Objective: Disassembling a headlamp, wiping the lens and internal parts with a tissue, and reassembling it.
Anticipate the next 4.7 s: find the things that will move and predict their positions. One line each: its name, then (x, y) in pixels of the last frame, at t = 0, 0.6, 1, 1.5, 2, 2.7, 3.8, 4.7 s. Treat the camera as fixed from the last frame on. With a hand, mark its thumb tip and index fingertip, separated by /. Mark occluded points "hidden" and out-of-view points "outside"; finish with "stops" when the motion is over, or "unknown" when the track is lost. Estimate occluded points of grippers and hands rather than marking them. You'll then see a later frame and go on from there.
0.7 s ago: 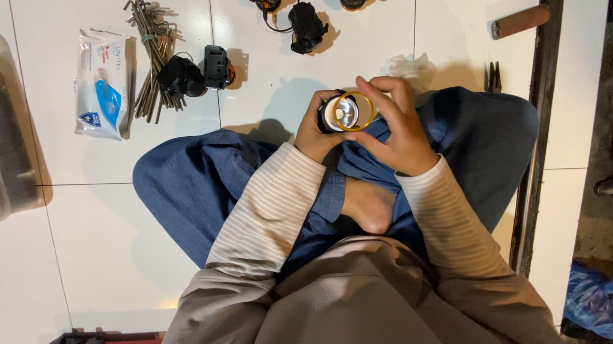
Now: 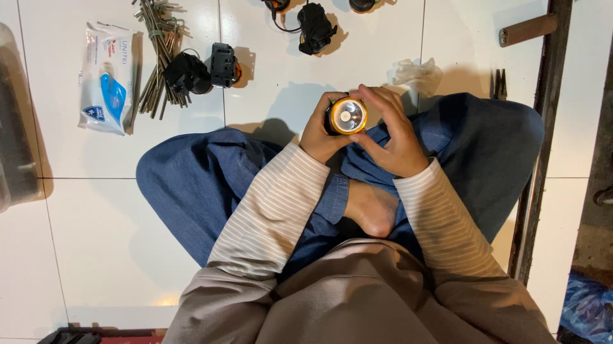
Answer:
black and red headlamp body: (342, 116) (344, 116) (345, 116) (348, 118) (348, 118) (351, 118) stops
gold headlamp lens ring: (348, 116) (350, 118) (349, 117) (352, 120) (352, 119) (356, 120) stops
left hand: (369, 136)/(353, 102) (364, 131)/(349, 100) (365, 131)/(349, 100) (372, 132)/(354, 104) (373, 130)/(358, 105) (360, 122)/(349, 100) (361, 123)/(352, 101) (365, 119)/(353, 100)
right hand: (347, 133)/(361, 85) (343, 132)/(363, 85) (344, 138)/(373, 80) (343, 137)/(368, 86) (346, 133)/(369, 89) (341, 134)/(371, 89) (337, 135)/(367, 92) (342, 131)/(375, 92)

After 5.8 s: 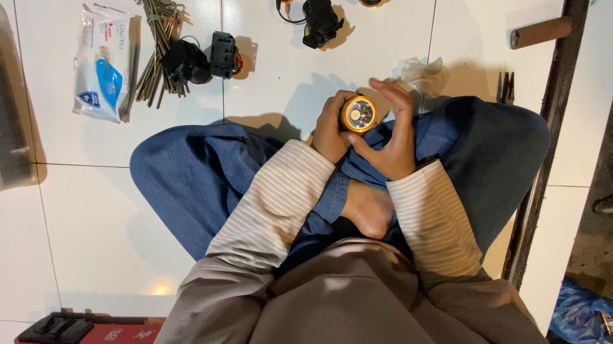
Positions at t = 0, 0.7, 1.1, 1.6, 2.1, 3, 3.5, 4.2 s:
black and red headlamp body: (355, 114) (362, 130) (357, 125) (361, 110) (353, 112) (359, 120) stops
gold headlamp lens ring: (358, 114) (365, 131) (360, 125) (369, 117) (378, 108) (387, 113) stops
left hand: (368, 120)/(358, 97) (383, 147)/(379, 107) (371, 132)/(365, 110) (372, 129)/(359, 95) (363, 107)/(360, 103) (379, 135)/(358, 104) (378, 131)/(356, 101) (369, 121)/(359, 110)
right hand: (344, 130)/(377, 93) (351, 146)/(363, 109) (344, 132)/(367, 112) (389, 90)/(399, 103) (386, 113)/(381, 81) (398, 110)/(384, 106) (401, 99)/(379, 108) (388, 117)/(386, 112)

